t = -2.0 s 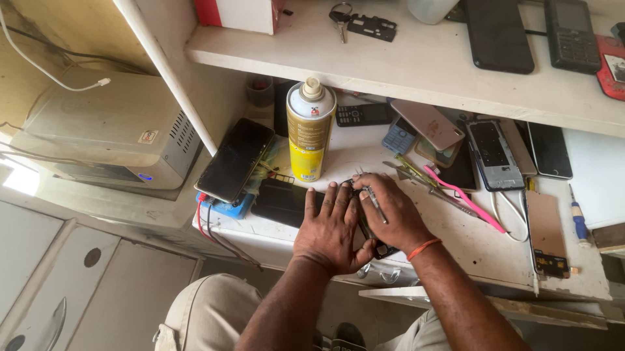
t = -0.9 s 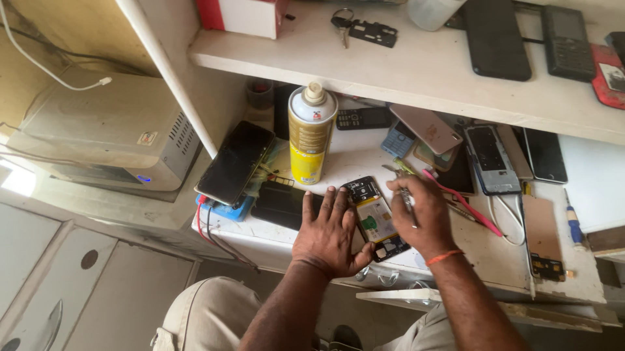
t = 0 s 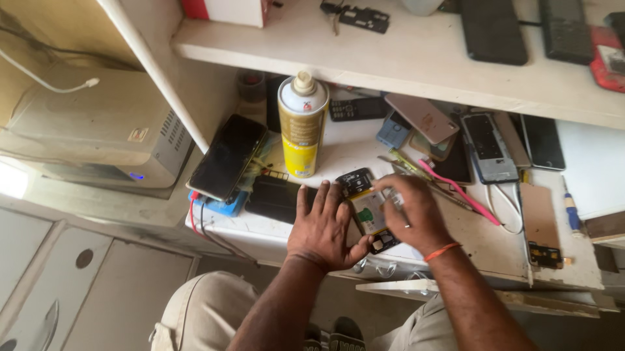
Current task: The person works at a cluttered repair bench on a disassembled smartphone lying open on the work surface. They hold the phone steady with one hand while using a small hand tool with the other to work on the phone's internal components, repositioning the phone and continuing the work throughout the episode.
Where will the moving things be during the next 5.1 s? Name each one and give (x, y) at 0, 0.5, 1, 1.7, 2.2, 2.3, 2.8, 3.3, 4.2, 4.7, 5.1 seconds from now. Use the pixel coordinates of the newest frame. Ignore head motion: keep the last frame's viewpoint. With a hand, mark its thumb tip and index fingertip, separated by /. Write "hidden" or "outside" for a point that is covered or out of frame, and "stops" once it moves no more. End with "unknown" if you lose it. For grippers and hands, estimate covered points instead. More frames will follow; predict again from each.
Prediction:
opened smartphone with exposed battery: (369, 211) (369, 211) (369, 211) (369, 211) (365, 209) (365, 209) (366, 210) (357, 208) (360, 209) (366, 209) (366, 209)
metal tweezers: (397, 207) (467, 189) (442, 185) (446, 210) (459, 227) stops
left hand: (368, 237)/(341, 198) (368, 237)/(345, 195) (366, 236)/(344, 193) (365, 238)/(343, 195) (336, 224)/(346, 206) (330, 230)/(343, 216) (331, 237)/(330, 211) (337, 227)/(338, 205) (346, 239)/(339, 189) (348, 213)/(346, 193) (355, 206)/(347, 189)
right hand: (389, 201)/(380, 186) (448, 180)/(428, 164) (446, 189)/(452, 197) (410, 224)/(419, 196) (365, 258)/(361, 213) (365, 259)/(358, 215) (365, 260)/(354, 212) (344, 253)/(353, 217) (409, 241)/(408, 237) (408, 229)/(411, 232) (415, 209)/(419, 209)

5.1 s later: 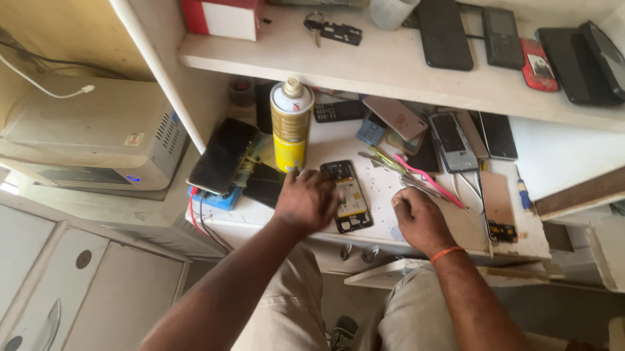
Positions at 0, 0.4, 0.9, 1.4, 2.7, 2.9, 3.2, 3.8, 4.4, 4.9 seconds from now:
left hand: (340, 199)/(332, 184) (342, 231)/(330, 184) (340, 236)/(334, 190) stops
right hand: (394, 200)/(398, 200) (364, 178)/(365, 176) (359, 181)/(353, 176) (359, 178)/(354, 173) (372, 164)/(361, 158) (364, 176)/(352, 166) (360, 182)/(344, 172) (363, 183)/(346, 168) (381, 171)/(366, 157) (402, 204)/(402, 203)

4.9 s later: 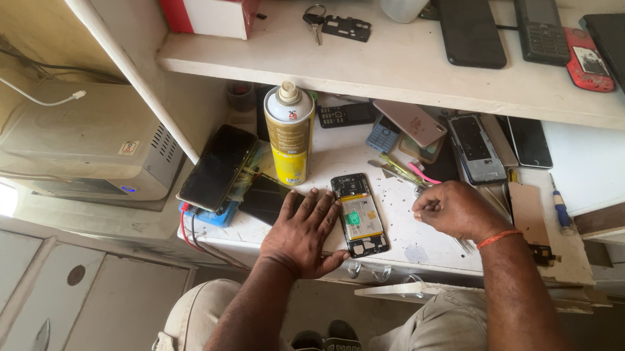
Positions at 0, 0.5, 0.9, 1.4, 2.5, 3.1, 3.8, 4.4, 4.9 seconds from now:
right hand: (417, 216)/(418, 214) (395, 231)/(398, 228) (400, 228)/(396, 226) (395, 223)/(398, 223) (400, 214)/(396, 215) (375, 176)/(371, 174) (371, 180)/(369, 181) (376, 174)/(372, 173) (373, 176)/(371, 175)

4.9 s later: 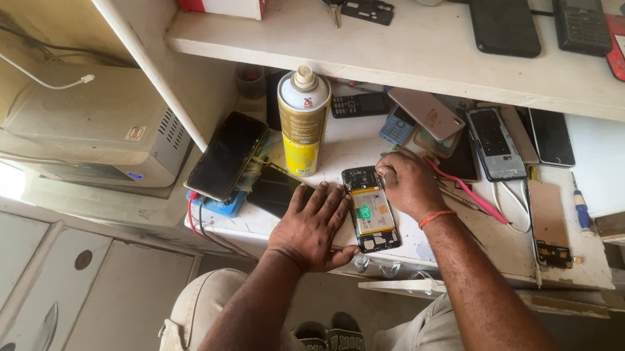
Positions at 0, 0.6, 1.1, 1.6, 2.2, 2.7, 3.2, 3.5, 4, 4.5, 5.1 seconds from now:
right hand: (384, 169)/(382, 168) (381, 167)/(380, 166) (383, 166)/(379, 164) (380, 166)/(380, 163) (381, 167)/(380, 164) (381, 164)/(380, 163) (436, 210)/(435, 208) (423, 210)/(424, 208) (428, 209)/(425, 208) (382, 190)/(385, 187) (375, 187)/(371, 182)

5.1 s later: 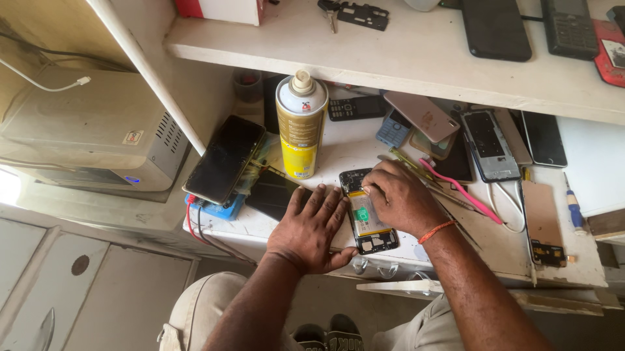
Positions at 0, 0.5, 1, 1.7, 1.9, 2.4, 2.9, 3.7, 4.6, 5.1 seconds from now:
right hand: (372, 189)/(369, 184) (369, 190)/(366, 185) (372, 191)/(364, 186) (366, 188)/(364, 186) (363, 187)/(365, 186) (365, 182)/(365, 181) (369, 189)/(366, 184) (374, 193)/(369, 186) (414, 167)/(411, 163) (415, 165)/(414, 162)

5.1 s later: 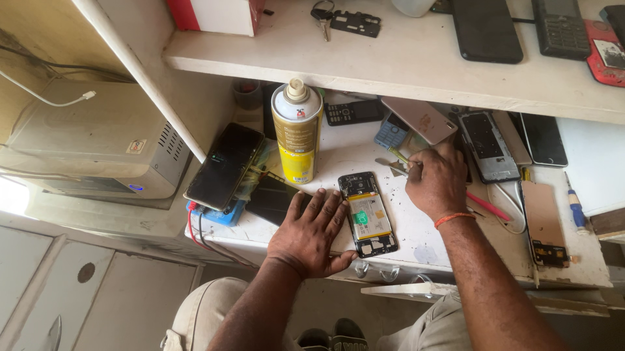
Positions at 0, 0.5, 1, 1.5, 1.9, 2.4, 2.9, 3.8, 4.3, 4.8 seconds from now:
yellow-green precision screwdriver: (406, 161) (436, 142) (407, 178) (388, 173) (399, 165) (387, 170) (382, 173) (376, 173) (375, 175) (371, 169)
right hand: (415, 167)/(414, 164) (437, 144)/(442, 143) (394, 189)/(418, 147) (373, 185)/(397, 144) (386, 176)/(421, 135) (377, 180)/(401, 144) (372, 184)/(394, 147) (365, 185)/(383, 150) (364, 181)/(372, 159) (360, 173)/(365, 147)

